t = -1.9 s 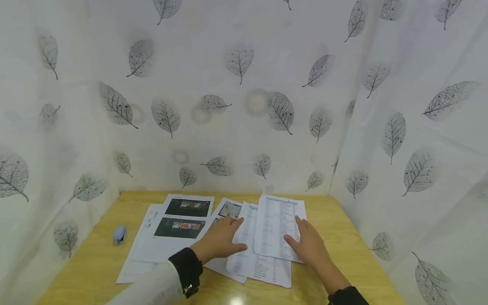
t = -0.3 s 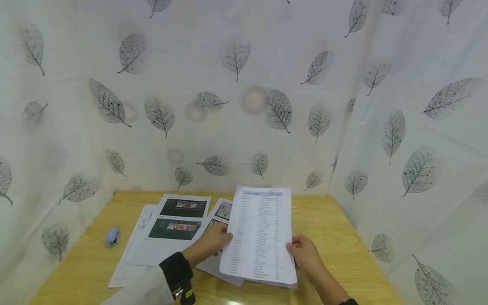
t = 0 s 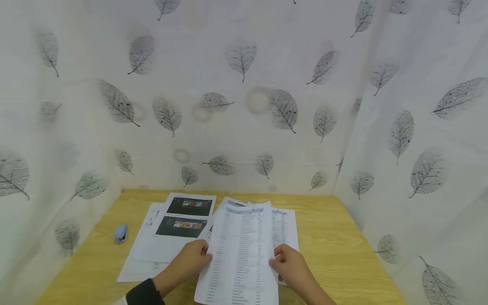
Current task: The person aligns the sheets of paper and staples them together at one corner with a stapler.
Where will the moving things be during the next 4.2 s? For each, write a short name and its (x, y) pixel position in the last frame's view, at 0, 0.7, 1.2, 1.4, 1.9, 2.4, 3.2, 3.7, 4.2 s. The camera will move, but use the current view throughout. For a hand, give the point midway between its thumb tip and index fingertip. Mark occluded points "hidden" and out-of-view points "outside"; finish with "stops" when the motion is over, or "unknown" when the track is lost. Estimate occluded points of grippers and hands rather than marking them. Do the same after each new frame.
sheet with printed table: (240, 256) (229, 270) (228, 269) (233, 273) (233, 273) (233, 273) (233, 273) (233, 273) hidden
sheet with printed table: (281, 230) (281, 230) (281, 230) (281, 230) (281, 230) (273, 240) (304, 207) (264, 230) (227, 270)
left hand: (209, 258) (198, 274) (200, 272) (210, 257) (249, 236) (249, 244) (256, 230) (233, 226) (198, 257)
right hand: (272, 260) (260, 283) (261, 284) (271, 266) (293, 254) (294, 251) (330, 221) (289, 236) (258, 267)

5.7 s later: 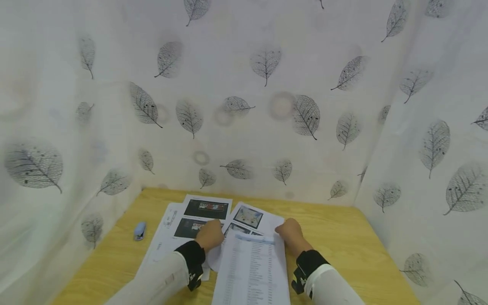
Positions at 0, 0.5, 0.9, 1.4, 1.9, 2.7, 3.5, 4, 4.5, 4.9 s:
sheet with three colour photos: (249, 225) (252, 210) (255, 192) (259, 225) (251, 267) (254, 272) (249, 273) stops
sheet with two dark photos: (196, 229) (196, 229) (196, 229) (196, 229) (196, 229) (196, 229) (199, 230) (197, 229) (203, 225) (231, 226)
left hand: (218, 235) (221, 216) (222, 196) (229, 221) (219, 271) (221, 279) (171, 236) (166, 240) (171, 229) (198, 229)
right hand: (282, 230) (281, 211) (290, 191) (293, 195) (281, 241) (283, 247) (229, 225) (221, 232) (226, 227) (257, 229)

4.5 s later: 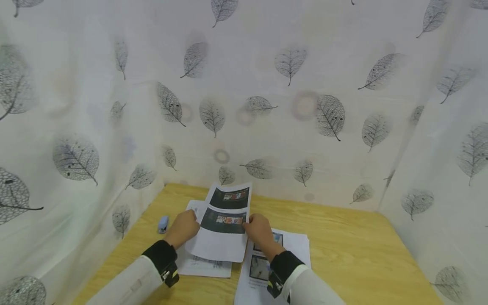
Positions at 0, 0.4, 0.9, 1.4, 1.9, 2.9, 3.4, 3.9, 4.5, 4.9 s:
sheet with two dark photos: (223, 223) (253, 226) (282, 263) (285, 281) (282, 279) (282, 279) (282, 279) (282, 279) (282, 279) hidden
sheet with circuit diagram: (194, 260) (194, 260) (194, 260) (194, 260) (194, 260) (203, 240) (205, 247) (210, 246) (263, 256) (295, 276)
left hand: (193, 225) (218, 226) (241, 255) (243, 271) (232, 252) (173, 239) (178, 235) (188, 227) (218, 238) (241, 255)
right hand: (246, 225) (276, 230) (304, 264) (308, 280) (287, 251) (231, 239) (230, 241) (233, 235) (282, 238) (307, 254)

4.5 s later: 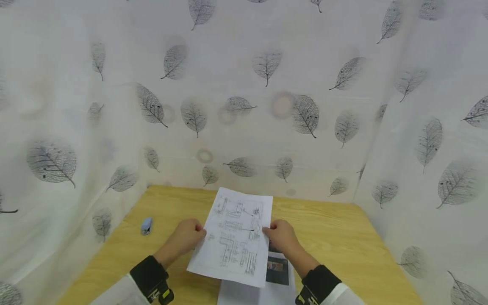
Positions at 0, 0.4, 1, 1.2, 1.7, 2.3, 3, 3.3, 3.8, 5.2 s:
sheet with circuit diagram: (235, 237) (257, 252) (260, 262) (260, 262) (260, 263) (260, 262) (258, 261) (256, 252) (256, 230) (260, 223)
left hand: (202, 235) (224, 249) (227, 263) (226, 266) (226, 260) (235, 254) (231, 249) (231, 238) (227, 213) (236, 205)
right hand: (263, 231) (287, 245) (290, 257) (290, 259) (291, 258) (289, 256) (286, 253) (285, 247) (286, 224) (291, 218)

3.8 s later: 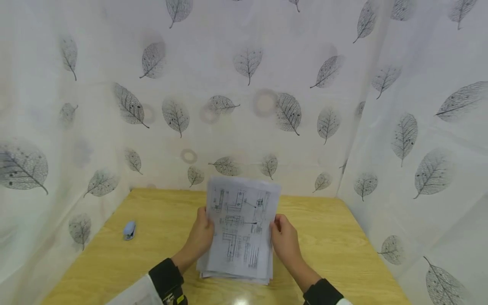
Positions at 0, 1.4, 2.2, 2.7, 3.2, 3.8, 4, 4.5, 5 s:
sheet with circuit diagram: (241, 229) (245, 222) (246, 215) (246, 240) (244, 255) stops
left hand: (212, 213) (221, 205) (219, 210) (220, 227) (219, 243) (214, 246) (214, 246) (183, 227) (124, 226)
right hand: (271, 221) (275, 215) (276, 216) (277, 231) (273, 249) (274, 254) (273, 253) (259, 240) (244, 237)

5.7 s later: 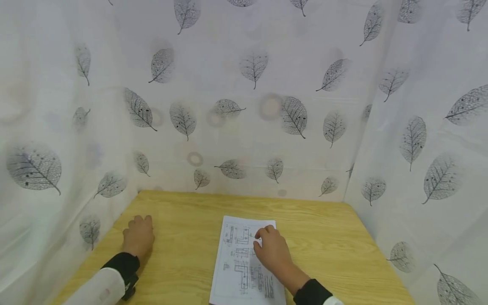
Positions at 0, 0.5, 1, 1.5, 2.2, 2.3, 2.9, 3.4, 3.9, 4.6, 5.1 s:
small blue stapler: hidden (216, 237) (252, 242) (273, 234) (294, 237) (295, 238) (295, 240) (290, 238) (285, 232) (281, 227) (278, 226)
left hand: (148, 227) (216, 235) (255, 243) (264, 231) (269, 229) (268, 228) (266, 231) (268, 229) (269, 230) (271, 234) (270, 235)
right hand: (255, 242) (249, 240) (245, 241) (273, 236) (297, 240) (297, 241) (298, 243) (294, 241) (289, 235) (285, 230) (282, 228)

